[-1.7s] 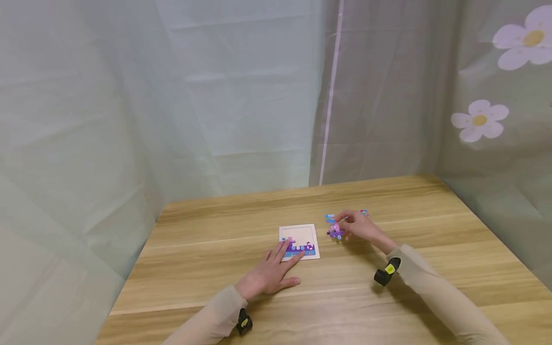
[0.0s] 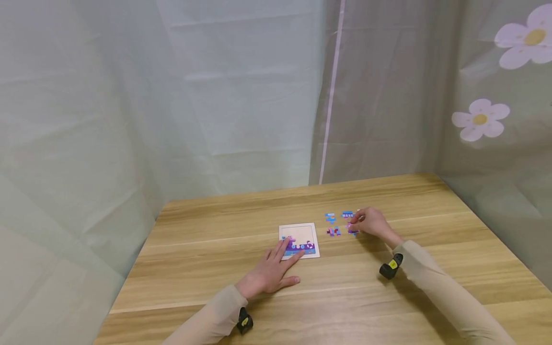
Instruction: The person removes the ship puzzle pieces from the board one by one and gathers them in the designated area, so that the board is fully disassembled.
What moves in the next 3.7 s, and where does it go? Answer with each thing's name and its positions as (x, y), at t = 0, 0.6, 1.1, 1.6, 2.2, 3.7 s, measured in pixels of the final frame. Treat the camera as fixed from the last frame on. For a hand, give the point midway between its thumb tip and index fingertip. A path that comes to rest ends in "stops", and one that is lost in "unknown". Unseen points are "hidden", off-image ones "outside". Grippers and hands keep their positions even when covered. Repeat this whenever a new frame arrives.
right hand: (342, 227) (336, 222) (319, 228) (303, 235) (290, 241) (282, 240)

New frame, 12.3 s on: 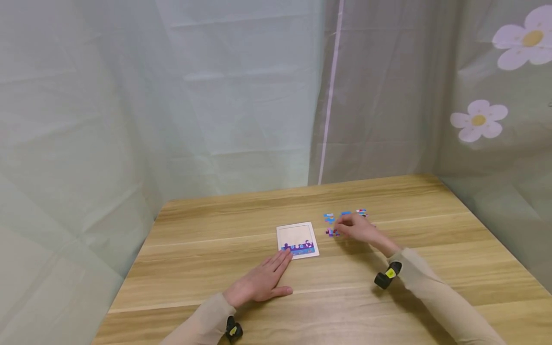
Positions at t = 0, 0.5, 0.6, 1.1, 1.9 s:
right hand: (326, 228) (319, 233) (317, 234) (314, 237) (311, 243)

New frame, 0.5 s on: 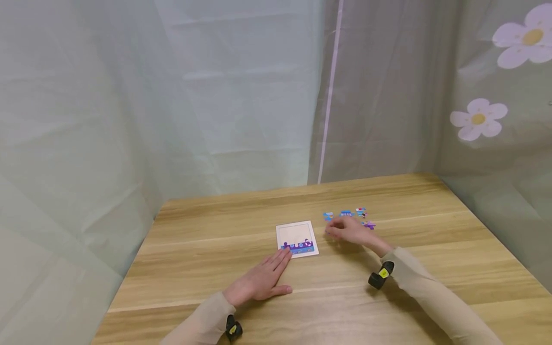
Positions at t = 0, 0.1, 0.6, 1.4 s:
right hand: (318, 232) (317, 233) (314, 237) (310, 242)

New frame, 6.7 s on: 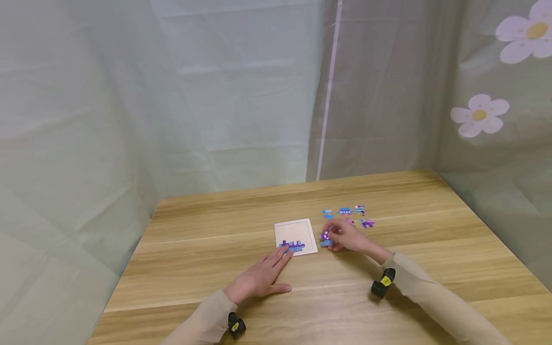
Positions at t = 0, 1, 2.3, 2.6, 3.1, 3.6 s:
right hand: (316, 234) (328, 242) (330, 242) (329, 238) (316, 236) (308, 239)

